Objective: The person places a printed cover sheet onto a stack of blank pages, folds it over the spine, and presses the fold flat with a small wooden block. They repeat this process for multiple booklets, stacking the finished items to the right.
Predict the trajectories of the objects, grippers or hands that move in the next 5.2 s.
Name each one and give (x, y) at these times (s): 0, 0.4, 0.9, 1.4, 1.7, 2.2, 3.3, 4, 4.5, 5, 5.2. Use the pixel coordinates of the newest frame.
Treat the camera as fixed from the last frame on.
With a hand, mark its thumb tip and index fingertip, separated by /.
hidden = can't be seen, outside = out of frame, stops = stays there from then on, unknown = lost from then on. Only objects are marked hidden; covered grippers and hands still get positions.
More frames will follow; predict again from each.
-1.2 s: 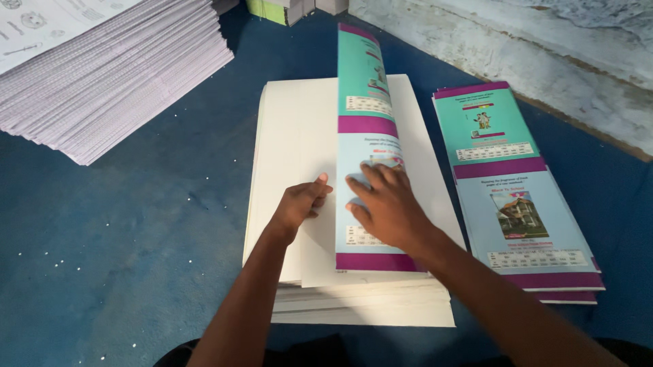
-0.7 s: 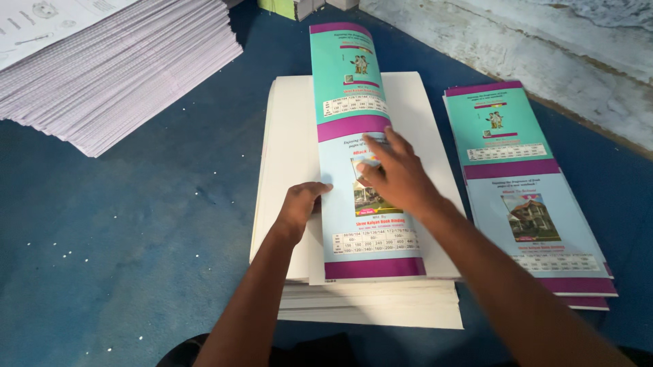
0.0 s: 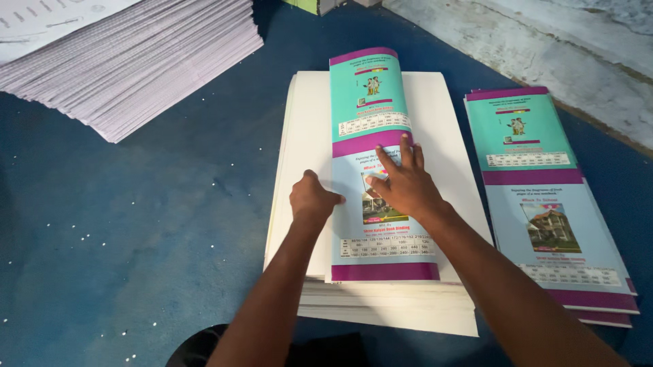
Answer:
small wooden block: hidden hidden hidden hidden hidden hidden (477, 218) (462, 170) (413, 200) (408, 171) (408, 153)
left hand: (342, 201)/(318, 187) (340, 201)/(319, 188) (339, 202)/(318, 184) (342, 201)/(343, 186) (358, 222)/(358, 174) (352, 226)/(368, 181) (349, 225)/(363, 177) (352, 221)/(365, 177) (352, 223)/(366, 179) (353, 226)/(366, 181) (354, 229)/(368, 184)
right hand: (367, 183)/(379, 149) (364, 184)/(377, 149) (363, 184)/(375, 151) (366, 182)/(375, 153) (376, 174)/(388, 142) (372, 182)/(386, 152) (461, 231)/(469, 224) (471, 184)/(473, 169) (428, 207)/(411, 187) (422, 175)/(408, 158) (419, 161)/(408, 143)

